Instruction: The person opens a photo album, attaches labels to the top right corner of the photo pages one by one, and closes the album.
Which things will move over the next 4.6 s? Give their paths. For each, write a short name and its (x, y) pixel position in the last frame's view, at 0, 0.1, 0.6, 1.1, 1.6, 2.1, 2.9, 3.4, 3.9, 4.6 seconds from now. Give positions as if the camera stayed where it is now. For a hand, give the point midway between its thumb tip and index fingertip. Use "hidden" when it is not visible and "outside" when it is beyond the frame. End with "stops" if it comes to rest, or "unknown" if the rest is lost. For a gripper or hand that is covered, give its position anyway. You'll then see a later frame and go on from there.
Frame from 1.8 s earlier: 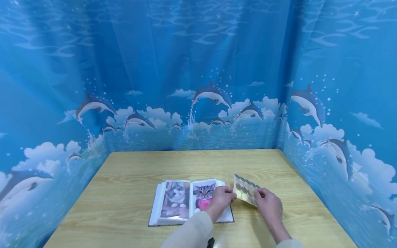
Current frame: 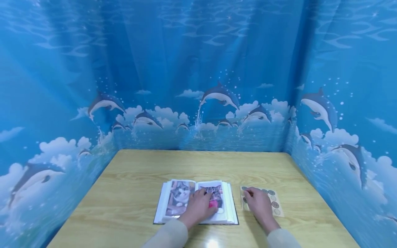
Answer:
round beige sticker label: (243, 192) (241, 191) (232, 186) (226, 183) (221, 180) (219, 180) (217, 183) (216, 185) hidden hidden
right hand: (245, 192) (243, 191) (234, 187) (228, 183) (222, 181) (220, 181) (216, 185) (215, 186) (215, 187) (213, 189)

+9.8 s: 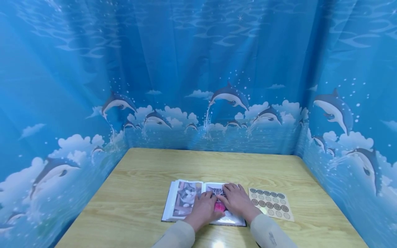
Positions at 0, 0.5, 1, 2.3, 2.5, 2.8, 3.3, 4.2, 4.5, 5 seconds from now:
left hand: (220, 205) (221, 205) (221, 205) (221, 205) (221, 205) (221, 204) (220, 205) (222, 213) stops
right hand: (219, 191) (221, 192) (222, 192) (229, 190) (231, 190) (234, 192) (234, 195) stops

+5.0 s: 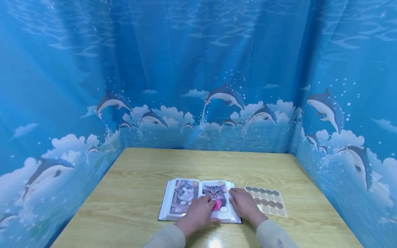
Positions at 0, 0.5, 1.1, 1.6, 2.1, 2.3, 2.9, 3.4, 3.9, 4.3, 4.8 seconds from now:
photo album page with cat photos: (215, 198) (215, 199) (215, 199) (215, 198) (215, 197) (214, 196) (211, 192) (197, 192) (191, 194) (187, 195) (185, 196)
left hand: (218, 212) (217, 210) (216, 209) (216, 210) (216, 209) (215, 207) (207, 204) (195, 199) (184, 199) (177, 202) (171, 206)

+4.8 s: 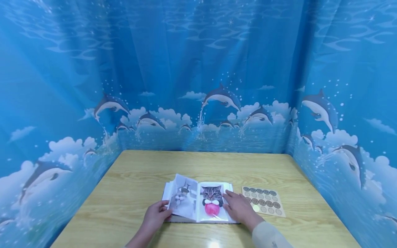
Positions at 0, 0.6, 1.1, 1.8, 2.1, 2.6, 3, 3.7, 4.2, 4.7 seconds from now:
left hand: (170, 207) (167, 212) (166, 214) (162, 207) (168, 200) (193, 196) (207, 196) (224, 195) (236, 195) (243, 197)
right hand: (223, 201) (223, 201) (222, 201) (222, 201) (222, 201) (226, 199) (233, 196) (257, 194) (275, 196) (282, 199)

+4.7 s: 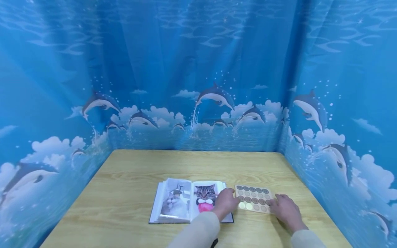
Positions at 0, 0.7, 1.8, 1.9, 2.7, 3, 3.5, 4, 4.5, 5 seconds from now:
sheet of round stickers: (254, 199) (254, 199) (246, 184) (244, 183) (241, 177) (240, 176) (237, 178) (232, 178) (227, 178) (227, 176)
left hand: (237, 196) (236, 204) (230, 183) (229, 183) (232, 182) (235, 183) (234, 183) (232, 185) stops
right hand: (274, 197) (272, 201) (263, 186) (263, 186) (260, 183) (259, 182) (256, 182) (240, 185) (235, 188) (233, 188)

